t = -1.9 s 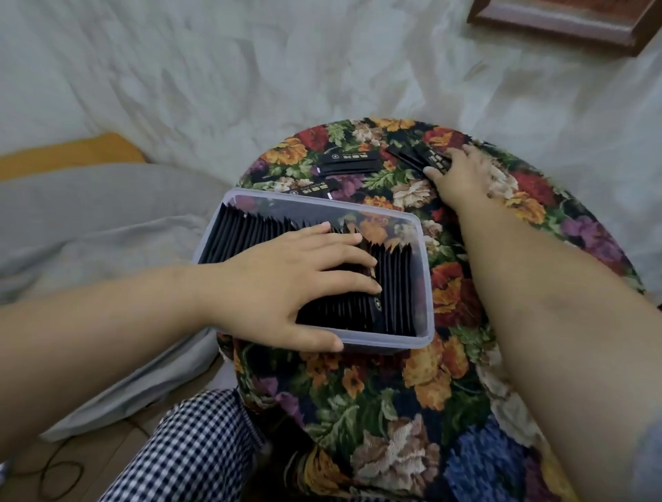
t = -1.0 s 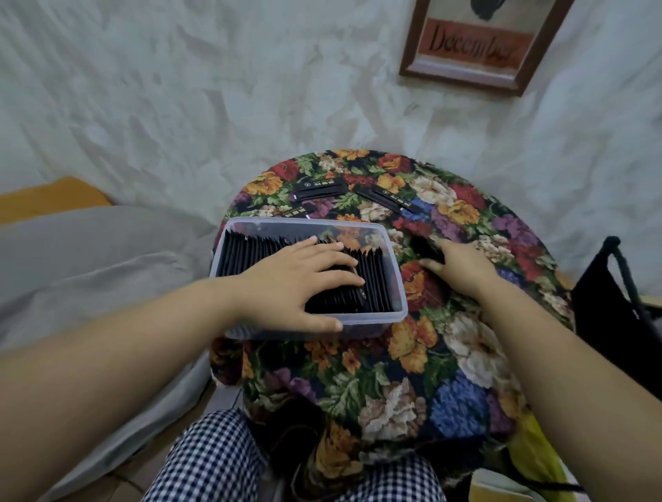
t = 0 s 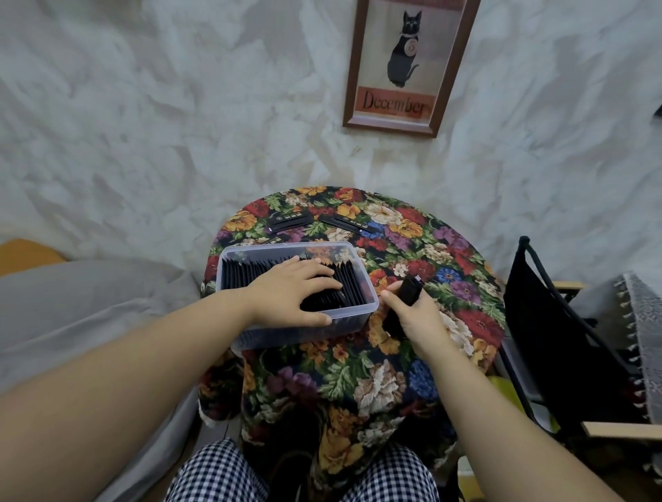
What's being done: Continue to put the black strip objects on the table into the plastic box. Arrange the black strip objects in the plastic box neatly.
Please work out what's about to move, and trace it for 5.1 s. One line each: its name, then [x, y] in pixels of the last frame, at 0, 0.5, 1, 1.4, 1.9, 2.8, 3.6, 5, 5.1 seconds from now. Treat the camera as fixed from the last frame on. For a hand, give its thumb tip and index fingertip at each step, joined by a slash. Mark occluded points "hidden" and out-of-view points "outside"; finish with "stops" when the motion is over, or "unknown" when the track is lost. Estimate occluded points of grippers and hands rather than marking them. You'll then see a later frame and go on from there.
clear plastic box: [296, 293] [296, 293] [296, 293] [296, 293] [296, 293] [296, 293] [296, 293] [391, 273] [389, 273]
small stack of black sachets: [403, 302] [363, 259] [349, 276] [347, 278] [347, 279] [351, 278] [357, 278] hidden hidden
left hand: [332, 317]/[343, 282] [332, 317]/[343, 283] [334, 318]/[343, 282] [332, 317]/[344, 280] [327, 305]/[333, 266] [335, 302]/[346, 272] [301, 282]/[308, 261] [344, 259]/[338, 237] [336, 263]/[334, 243]
right hand: [382, 291]/[387, 292] [347, 264]/[350, 248] [330, 274]/[339, 240] [339, 272]/[338, 259] [345, 271]/[337, 270] [347, 277]/[351, 269] [361, 271]/[366, 267] [457, 273]/[461, 266] [449, 276]/[456, 264]

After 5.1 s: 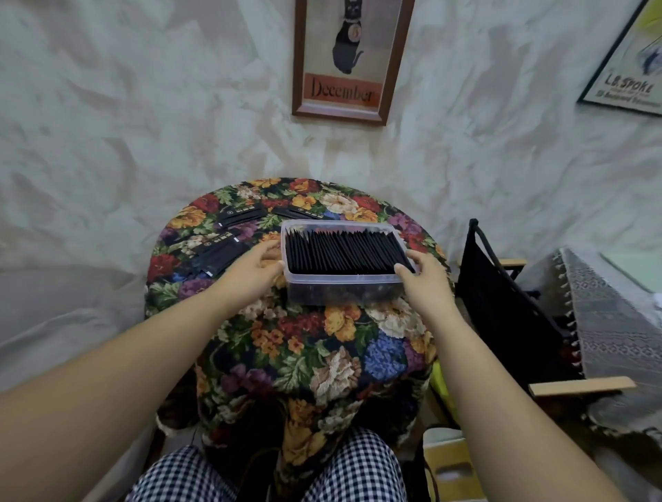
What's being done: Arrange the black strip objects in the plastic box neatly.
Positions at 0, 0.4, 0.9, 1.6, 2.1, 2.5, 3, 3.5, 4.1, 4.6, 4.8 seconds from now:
bundle of black sachets: [215, 256] [215, 256] [226, 246] [224, 247] [226, 245] [195, 217] [216, 243] [226, 234] [242, 217] [267, 222] [278, 229]
bunch of black sachets: [294, 213] [294, 213] [278, 209] [268, 211] [268, 215] [252, 195] [248, 213] [303, 198] [309, 207] [394, 185] [421, 208]
single black sachet: hidden hidden hidden hidden hidden [268, 202] [268, 202] [268, 202] [287, 192] hidden hidden
left hand: [285, 255]/[283, 234] [201, 266]/[197, 250] [237, 251]/[218, 224] [233, 250]/[215, 228] [227, 250]/[222, 236] [199, 219]/[192, 214] [232, 258]/[209, 246] [228, 248]/[211, 246] [245, 214]/[245, 211] [276, 225]/[267, 214] [286, 233]/[278, 222]
right hand: [398, 260]/[405, 248] [264, 231]/[260, 224] [272, 218]/[280, 203] [273, 229]/[277, 201] [278, 226]/[279, 222] [255, 209]/[257, 203] [251, 226]/[261, 219] [305, 217]/[310, 214] [309, 223]/[325, 219] [390, 198]/[392, 202] [414, 220]/[415, 225]

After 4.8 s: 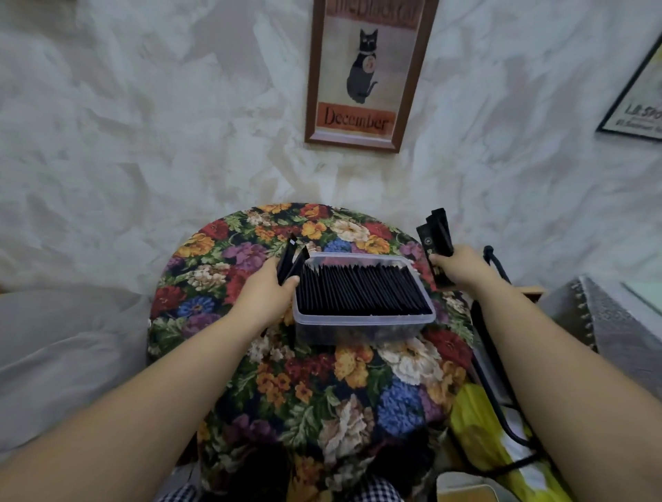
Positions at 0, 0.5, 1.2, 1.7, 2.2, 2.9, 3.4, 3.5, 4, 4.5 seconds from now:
bundle of black sachets: [289, 265] [254, 291] [273, 287] [295, 297] [275, 280] [273, 298] [254, 284] [252, 285] [253, 293] [253, 291]
bunch of black sachets: [438, 242] [425, 288] [346, 293] [335, 303] [327, 280] [304, 315] hidden hidden hidden hidden
single black sachet: hidden hidden hidden hidden hidden hidden [354, 293] [354, 294] [323, 301] [317, 317]
left hand: [297, 270]/[288, 257] [262, 299]/[256, 286] [282, 295]/[282, 285] [305, 308]/[310, 290] [304, 274]/[296, 280] [315, 292]/[307, 290] [279, 296]/[276, 275] [275, 300]/[270, 277] [274, 304]/[267, 290] [274, 303]/[267, 286]
right hand: [430, 255]/[431, 260] [415, 300]/[413, 309] [333, 308]/[343, 310] [326, 314]/[327, 308] [309, 291]/[313, 294] [302, 307]/[290, 321] [350, 285]/[338, 304] [352, 292]/[342, 311] [321, 303]/[334, 303] [314, 314]/[315, 292]

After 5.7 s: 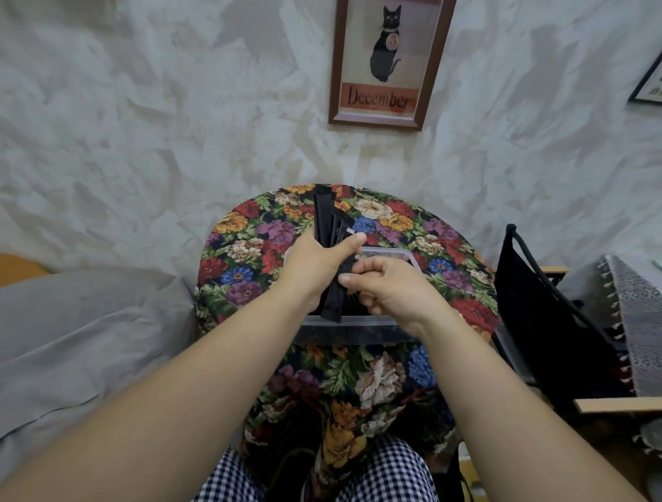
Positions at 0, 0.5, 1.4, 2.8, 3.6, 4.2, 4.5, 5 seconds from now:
bundle of black sachets: [328, 238] [281, 244] [287, 253] [317, 237] [281, 252] [290, 252] stops
single black sachet: [340, 277] [376, 245] [351, 276] hidden hidden hidden hidden hidden
single black sachet: hidden hidden hidden [325, 280] [363, 237] [355, 244] [351, 236] [352, 264]
left hand: [363, 233]/[349, 236] [305, 248]/[300, 248] [308, 255]/[303, 254] [347, 229]/[344, 246] [302, 249]/[300, 254] [310, 254]/[306, 256] stops
right hand: [337, 278]/[350, 276] [377, 244]/[387, 247] [346, 282]/[349, 255] [326, 269]/[339, 275] [359, 241]/[374, 241] [357, 249]/[365, 244] [353, 242]/[361, 237] [347, 272]/[353, 253]

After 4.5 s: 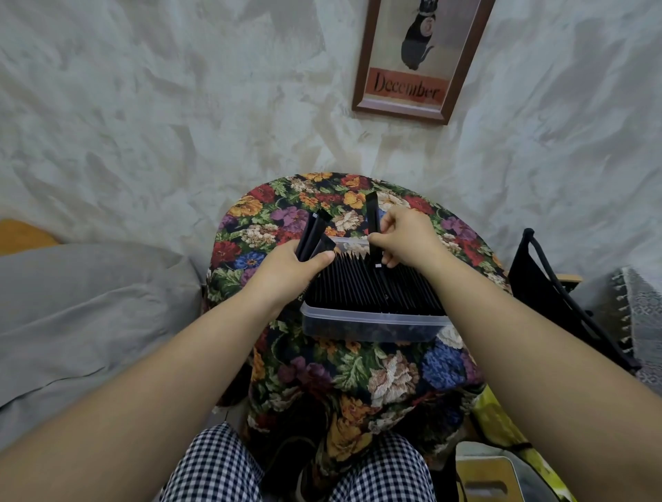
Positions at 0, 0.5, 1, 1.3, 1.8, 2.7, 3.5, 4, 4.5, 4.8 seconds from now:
bundle of black sachets: [311, 242] [312, 243] [323, 237] [324, 238] [319, 239] [319, 239] [318, 240] [348, 232] stops
single black sachet: [373, 230] [371, 259] [374, 269] [376, 279] hidden hidden hidden hidden hidden hidden
left hand: [332, 245]/[327, 249] [332, 246]/[328, 249] [342, 244]/[335, 246] [340, 245]/[336, 249] [337, 244]/[332, 249] [336, 243]/[332, 249] [336, 245]/[330, 250] [365, 241]/[362, 235] [366, 246]/[362, 241] [366, 245]/[365, 243]
right hand: [374, 236]/[384, 232] [366, 266]/[373, 247] [366, 271]/[368, 221] [365, 277]/[363, 248] [372, 301]/[375, 264] [366, 261]/[354, 256] [366, 270]/[352, 250] [367, 263]/[354, 253] stops

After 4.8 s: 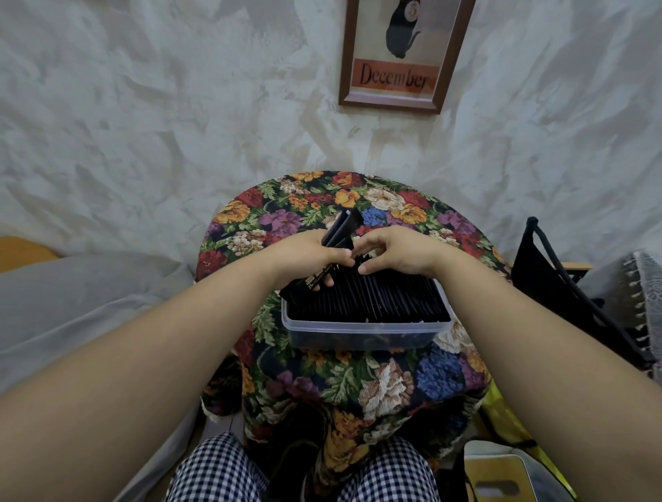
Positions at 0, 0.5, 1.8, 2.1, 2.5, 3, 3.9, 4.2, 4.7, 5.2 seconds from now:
bundle of black sachets: [336, 238] [329, 238] [292, 242] [284, 244] [272, 252] [262, 261] [304, 262] [326, 253] [334, 253] [350, 253]
single black sachet: hidden hidden hidden hidden hidden hidden [314, 298] [353, 279] [420, 265] [402, 277]
left hand: [351, 249]/[351, 247] [346, 249]/[345, 247] [313, 240]/[317, 245] [305, 240]/[309, 243] [295, 245]/[297, 250] [283, 250]/[286, 261] [321, 233]/[325, 249] [341, 235]/[349, 246] [349, 250]/[350, 254] [366, 249]/[366, 252]
right hand: [357, 270]/[345, 253] [356, 270]/[344, 251] [342, 304]/[351, 255] [328, 305]/[339, 253] [312, 306]/[322, 256] [291, 316]/[300, 268] [308, 290]/[321, 295] [348, 285]/[363, 293] [417, 266]/[432, 267] [401, 281]/[415, 278]

